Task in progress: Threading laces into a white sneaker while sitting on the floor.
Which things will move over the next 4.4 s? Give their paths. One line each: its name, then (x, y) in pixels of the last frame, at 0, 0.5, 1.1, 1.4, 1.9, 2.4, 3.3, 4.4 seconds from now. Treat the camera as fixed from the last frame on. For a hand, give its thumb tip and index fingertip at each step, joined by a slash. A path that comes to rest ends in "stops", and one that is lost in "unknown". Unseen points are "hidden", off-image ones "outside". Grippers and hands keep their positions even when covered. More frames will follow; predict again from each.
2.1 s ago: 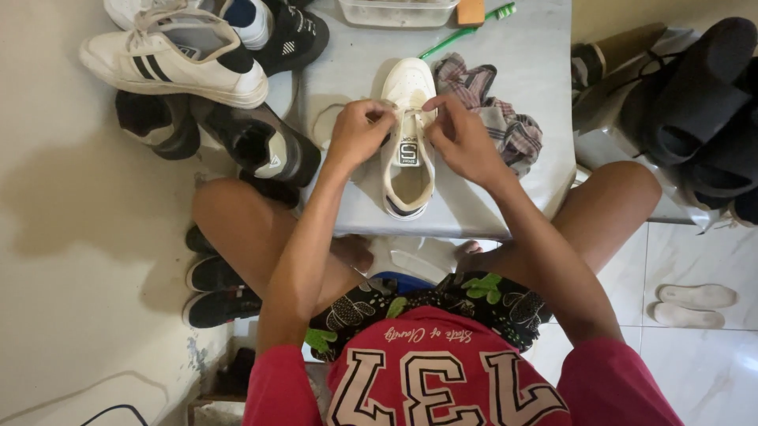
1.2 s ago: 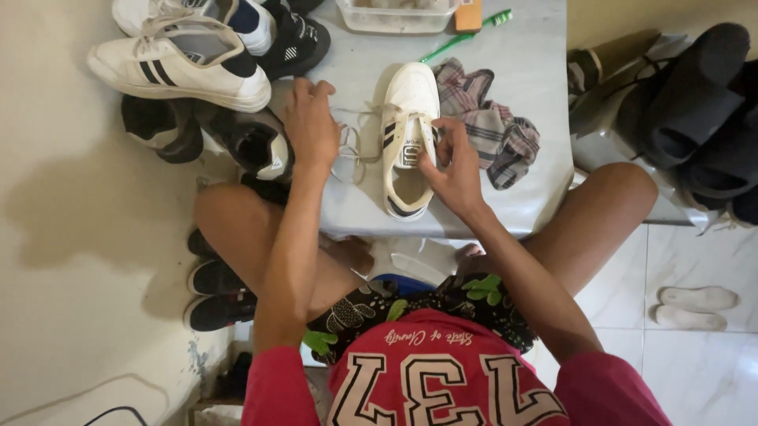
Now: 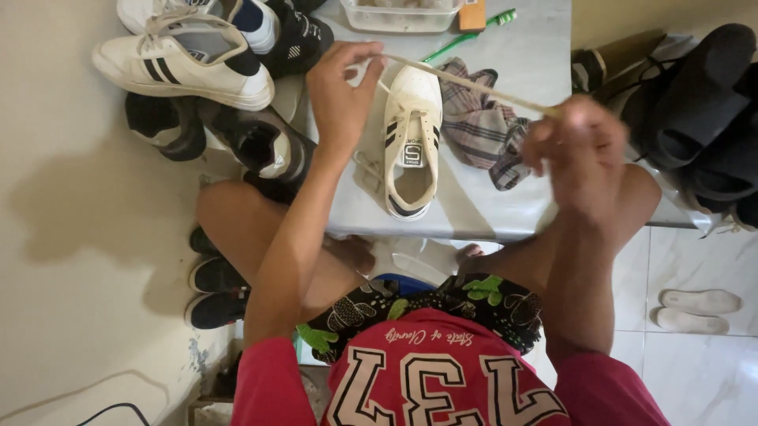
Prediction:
off-white shoelace: (417, 66) (439, 48) (448, 83) (424, 85) (410, 104) (439, 119) (430, 121) (428, 120)
left hand: (384, 63)/(383, 50) (336, 36)/(331, 30) (471, 96)/(471, 87) (438, 94)/(426, 88) (420, 109)/(412, 101) (436, 121)/(442, 117) (420, 122)/(422, 105) (426, 128)/(425, 98)
right hand: (572, 117)/(549, 135) (701, 97)/(703, 98) (459, 96)/(459, 91) (457, 98)/(461, 88) (442, 137)/(444, 109) (456, 142)/(454, 105) (441, 139)/(439, 107) (457, 114)/(449, 113)

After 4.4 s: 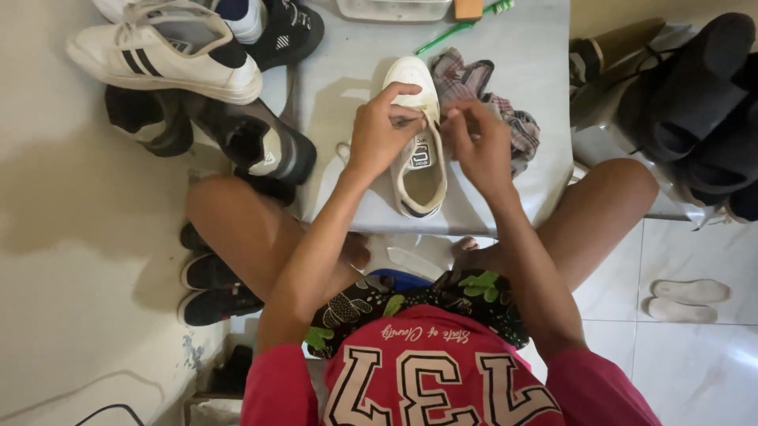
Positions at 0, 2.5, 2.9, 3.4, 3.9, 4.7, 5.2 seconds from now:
off-white shoelace: (424, 117) (459, 123) (438, 114) (431, 118) stops
left hand: (422, 126)/(421, 95) (408, 131)/(406, 113) (418, 111)/(421, 106) (423, 125)/(424, 113) (424, 125)/(424, 115) (428, 116)/(424, 120) (419, 107)/(413, 116)
right hand: (453, 112)/(446, 110) (716, 106)/(714, 104) (455, 127)/(450, 114) (444, 121)/(446, 117) (447, 112)/(445, 123) (443, 130)/(441, 116) (431, 133)/(446, 117)

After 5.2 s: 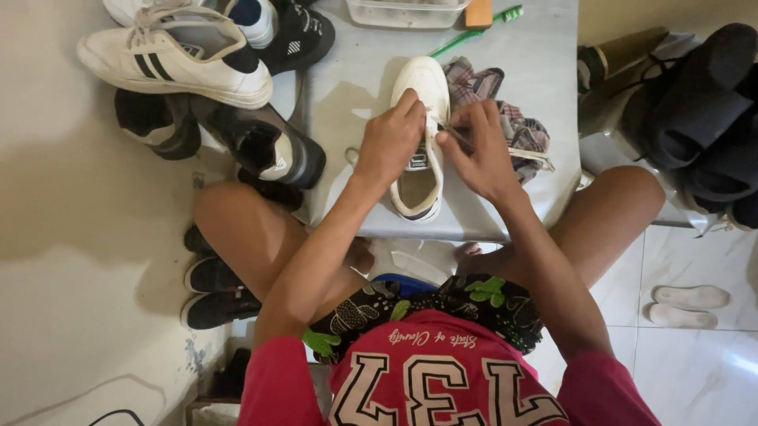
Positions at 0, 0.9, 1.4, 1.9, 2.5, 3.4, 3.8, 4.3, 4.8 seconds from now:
off-white shoelace: (438, 127) (426, 118) (430, 122) (443, 125) (418, 119) (402, 122) (407, 121) (348, 126) (314, 169)
left hand: (425, 113)/(418, 122) (420, 152)/(396, 124) (400, 145)/(395, 140) (405, 147)/(394, 137) (407, 135)/(398, 129) (400, 130)/(399, 126) (399, 117)/(401, 114) (106, 132)/(102, 112) outside
right hand: (436, 139)/(452, 123) (444, 126)/(447, 122) (461, 124)/(463, 140) (489, 118)/(487, 120) (453, 118)/(442, 106) (412, 133)/(409, 125) (419, 143)/(413, 116) (427, 139)/(436, 106) (422, 141)/(436, 110)

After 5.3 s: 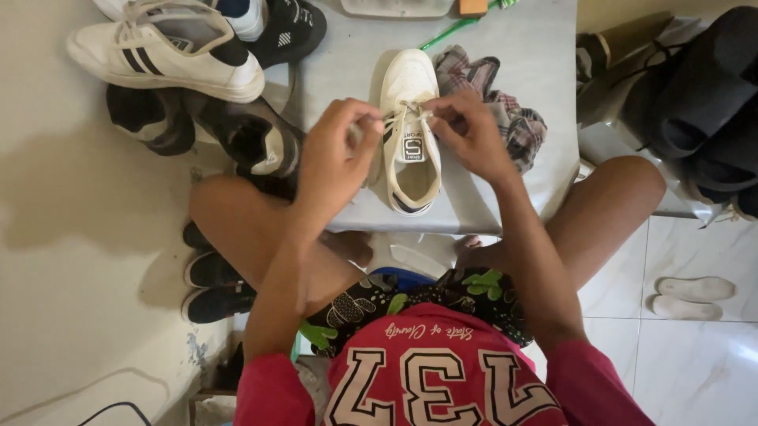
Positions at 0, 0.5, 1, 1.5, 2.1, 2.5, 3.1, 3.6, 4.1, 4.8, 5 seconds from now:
off-white shoelace: (398, 116) (407, 111) (407, 111) (406, 110) (404, 109) (406, 111) (404, 109) (398, 116) (399, 118) (370, 117) (368, 129)
left hand: (383, 126)/(381, 117) (392, 124)/(390, 123) (392, 128)/(397, 122) (394, 122)/(395, 117) (395, 121)/(394, 115) (395, 122)/(399, 118) (394, 123)/(393, 123) (391, 124)/(392, 133) (395, 126)/(393, 129) (347, 119)/(342, 95) (342, 118)/(349, 106)
right hand: (434, 118)/(431, 108) (441, 116)/(423, 106) (420, 129)/(414, 116) (415, 125)/(414, 121) (411, 119)/(413, 118) (420, 119)/(414, 123) (409, 126)/(410, 121) (411, 124)/(408, 123) (422, 135)/(422, 105) (434, 142)/(429, 112) (433, 142)/(428, 112)

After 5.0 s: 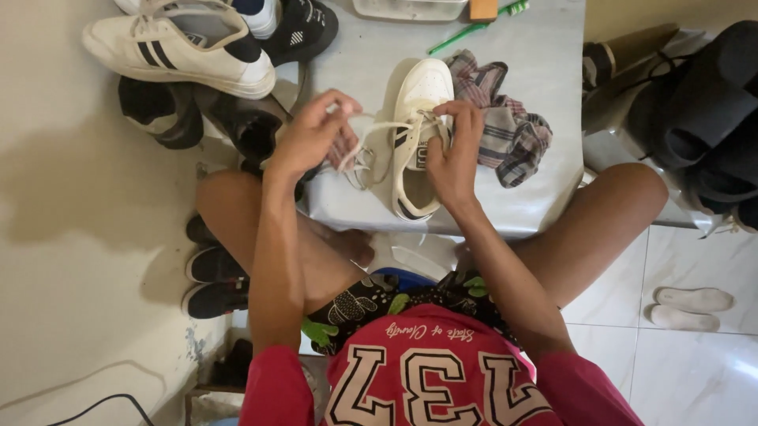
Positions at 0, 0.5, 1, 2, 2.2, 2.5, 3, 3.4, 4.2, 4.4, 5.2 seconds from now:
off-white shoelace: (373, 128) (380, 138) (361, 113) (415, 127) (419, 126) (441, 129) (436, 122) (442, 126) (438, 124) (434, 122) (473, 122)
left hand: (347, 116)/(355, 104) (355, 142)/(356, 142) (319, 76)/(307, 72) (438, 126)/(447, 123) (430, 126)/(437, 124) (430, 130)/(431, 135) (428, 129)/(427, 137) (426, 132)/(428, 123) (432, 132)/(427, 122) (426, 136)/(430, 120) (412, 132)/(422, 106)
right hand: (438, 143)/(434, 113) (434, 140)/(432, 114) (436, 145)/(427, 116) (433, 150)/(453, 133) (439, 148)/(453, 133) (454, 141)/(464, 120) (431, 152)/(454, 133) (447, 135)/(446, 131) (440, 131)/(440, 125) (440, 128)/(436, 125) (603, 102)/(591, 99)

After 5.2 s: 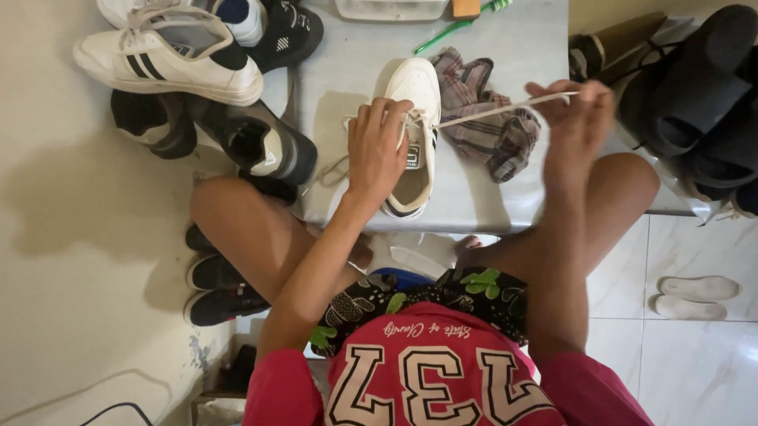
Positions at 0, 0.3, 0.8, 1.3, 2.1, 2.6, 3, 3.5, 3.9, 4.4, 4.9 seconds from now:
off-white shoelace: (462, 120) (491, 126) (485, 135) (480, 141) (425, 117) (425, 120) (427, 122) (427, 120) (442, 126) (432, 117) (427, 118)
left hand: (402, 132)/(411, 106) (404, 137)/(404, 104) (405, 133)/(396, 103) (409, 133)/(402, 116) (411, 113)/(413, 114) (410, 120)/(410, 119) (412, 125)/(410, 123) (417, 127)/(413, 125) (419, 129)/(414, 132) (413, 123)/(413, 115) (412, 125)/(410, 120)
right hand: (589, 94)/(577, 92) (715, 106)/(737, 97) unknown

